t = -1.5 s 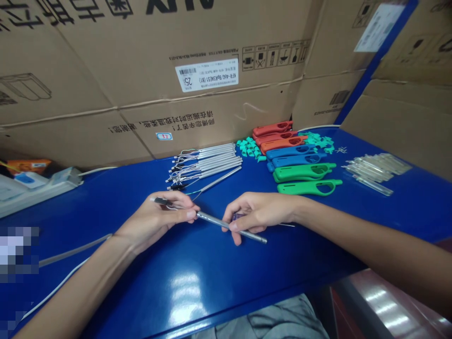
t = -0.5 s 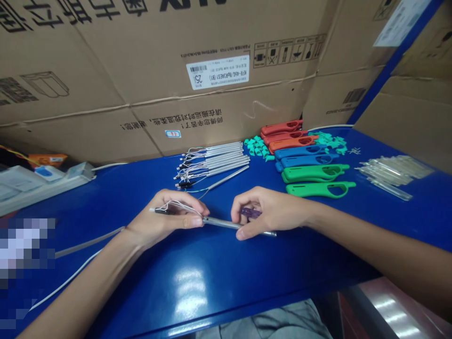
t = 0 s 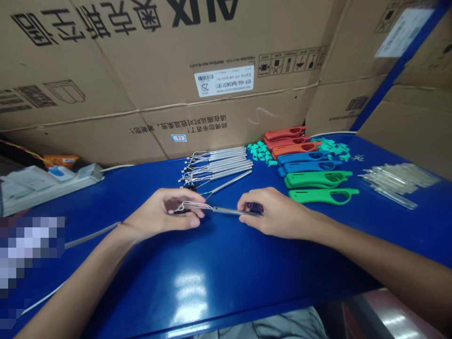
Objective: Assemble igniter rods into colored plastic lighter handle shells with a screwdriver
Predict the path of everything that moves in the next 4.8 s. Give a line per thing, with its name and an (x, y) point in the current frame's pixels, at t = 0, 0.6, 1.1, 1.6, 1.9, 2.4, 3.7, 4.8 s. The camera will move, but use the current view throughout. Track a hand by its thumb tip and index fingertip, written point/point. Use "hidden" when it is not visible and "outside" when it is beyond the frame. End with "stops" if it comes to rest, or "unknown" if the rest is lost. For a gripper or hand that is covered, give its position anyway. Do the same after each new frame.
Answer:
metal igniter rod with wires: (220, 210) (222, 206) (225, 177) (229, 180) stops
purple-handled screwdriver: (254, 207) (257, 195) (262, 172) (238, 201) (239, 210) (240, 210) (238, 221) (295, 180)
green handle shell half: (322, 195) (322, 195) (322, 195) (322, 195) (322, 195) (322, 195) (322, 195) (190, 224)
left hand: (200, 224)/(207, 205) (212, 213)/(211, 214) (215, 183)/(211, 185) (206, 192)/(195, 167) (199, 182)/(189, 165) (185, 174)/(182, 168) (211, 186)/(212, 185) (260, 230)/(252, 204)
right hand: (242, 217)/(240, 216) (245, 201)/(240, 199) (250, 172)/(250, 172) (237, 207)/(230, 205) (235, 215)/(230, 212) (230, 215)/(225, 211) (224, 227)/(223, 222) (263, 189)/(268, 203)

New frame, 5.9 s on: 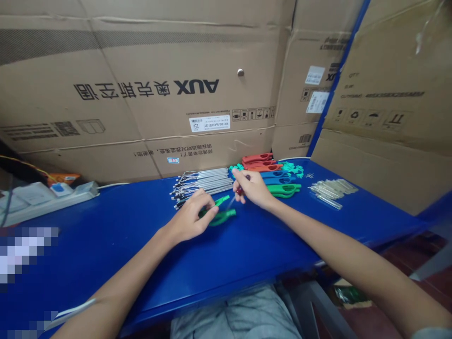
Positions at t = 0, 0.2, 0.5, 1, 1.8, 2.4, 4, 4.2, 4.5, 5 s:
purple-handled screwdriver: (239, 191) (244, 185) (239, 191) (237, 196) (233, 203) (227, 225) hidden (253, 175) (230, 201) (238, 189)
green handle shell half: (214, 204) (216, 195) (183, 187) (189, 195) (219, 218) (226, 252) (224, 221) stops
green handle shell half: (220, 218) (220, 218) (220, 218) (220, 218) (205, 213) (219, 208) stops
teal plastic trigger: hidden hidden hidden hidden hidden hidden (296, 162) (242, 180) (218, 205) (216, 210)
left hand: (216, 206)/(212, 213) (214, 199)/(211, 206) (179, 173)/(182, 183) (186, 176)/(187, 179) (208, 208)/(205, 208) (204, 242)/(193, 243) (214, 220)/(204, 219) (217, 202)/(215, 202) (219, 205)/(216, 203) (214, 208)/(210, 213)
right hand: (232, 168)/(236, 188) (228, 177)/(239, 194) (223, 195)/(242, 199) (224, 207)/(225, 212) (225, 209)/(227, 208) (220, 243)/(217, 237) (291, 162)/(294, 160) (245, 185)/(244, 179) (222, 212)/(228, 212) (234, 190)/(223, 185)

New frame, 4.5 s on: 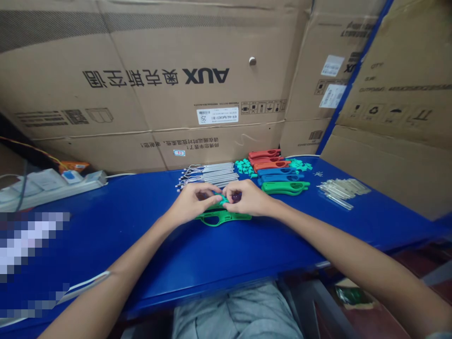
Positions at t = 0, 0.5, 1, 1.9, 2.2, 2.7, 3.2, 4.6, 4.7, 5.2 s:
purple-handled screwdriver: (236, 196) (244, 184) (264, 170) (257, 185) (254, 191) (256, 194) stops
teal plastic trigger: (223, 200) (221, 204) (220, 209) (220, 202) (216, 212) (217, 215) stops
small teal plastic piece: hidden hidden (249, 173) (228, 198) hidden hidden hidden hidden hidden hidden
left hand: (224, 199)/(221, 197) (219, 202)/(215, 207) (219, 205)/(216, 209) (218, 201)/(218, 203) (214, 209)/(215, 212) (214, 212)/(215, 215) (215, 211)/(217, 214) stops
right hand: (227, 207)/(233, 207) (240, 185)/(230, 179) (250, 175)/(249, 174) (234, 205)/(231, 201) (222, 212)/(219, 216) (230, 221)/(222, 218) (228, 222)/(222, 219) stops

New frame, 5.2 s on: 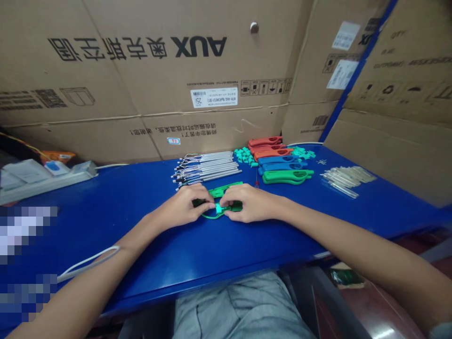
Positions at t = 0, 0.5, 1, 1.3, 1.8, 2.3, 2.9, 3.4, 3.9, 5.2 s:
teal plastic trigger: (219, 208) (220, 207) (220, 207) (220, 207) (217, 208) (216, 210) (211, 217) stops
left hand: (216, 205)/(216, 207) (215, 204)/(214, 208) (216, 206)/(216, 208) (215, 205)/(216, 207) (201, 207)/(209, 210) (203, 210)/(209, 210) (184, 187)/(185, 188) (186, 188)/(185, 188) (183, 182)/(184, 182) (190, 175)/(188, 180)
right hand: (228, 212)/(222, 212) (228, 211)/(222, 209) (227, 214)/(223, 211) (227, 214)/(223, 211) (227, 214)/(222, 213) (228, 215)/(219, 215) (225, 212)/(217, 204) (229, 198)/(225, 197) (230, 197)/(225, 195) (231, 191)/(225, 186)

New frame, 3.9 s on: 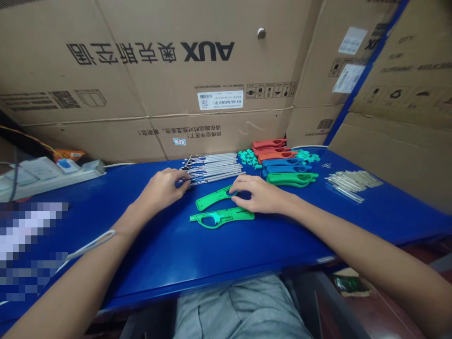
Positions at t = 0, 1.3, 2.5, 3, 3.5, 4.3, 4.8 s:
metal igniter rod with wires: (218, 177) (217, 175) (229, 181) (210, 176) (206, 187) (207, 206) (207, 211)
purple-handled screwdriver: hidden hidden (246, 183) hidden hidden hidden (262, 182)
left hand: (188, 182)/(189, 181) (195, 175)/(193, 180) (220, 195)/(222, 185) (197, 183)/(197, 182) (192, 195)/(197, 192) (206, 213)/(205, 215) (205, 214)/(207, 216)
right hand: (234, 198)/(229, 196) (235, 192)/(229, 187) (222, 189)/(222, 185) (237, 180)/(236, 167) (233, 180)/(234, 179) (229, 210)/(234, 213) (236, 219)/(234, 221)

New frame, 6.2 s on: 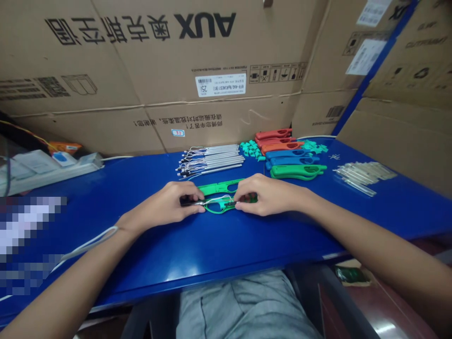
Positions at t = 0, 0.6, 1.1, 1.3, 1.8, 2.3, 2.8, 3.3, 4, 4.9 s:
left hand: (205, 209)/(204, 203) (199, 208)/(198, 204) (196, 207)/(198, 206) (197, 204)/(198, 205) (199, 204)/(198, 203) (199, 203)/(201, 201) (198, 203)/(206, 201) (201, 195)/(206, 196) (206, 201)/(206, 199) (203, 200)/(206, 199)
right hand: (238, 207)/(236, 209) (237, 204)/(236, 206) (235, 201)/(232, 203) (233, 200)/(232, 202) (232, 198)/(230, 201) (231, 199)/(230, 203) (232, 201)/(230, 204) (231, 196)/(228, 200) (231, 195)/(229, 200) (234, 200)/(234, 203)

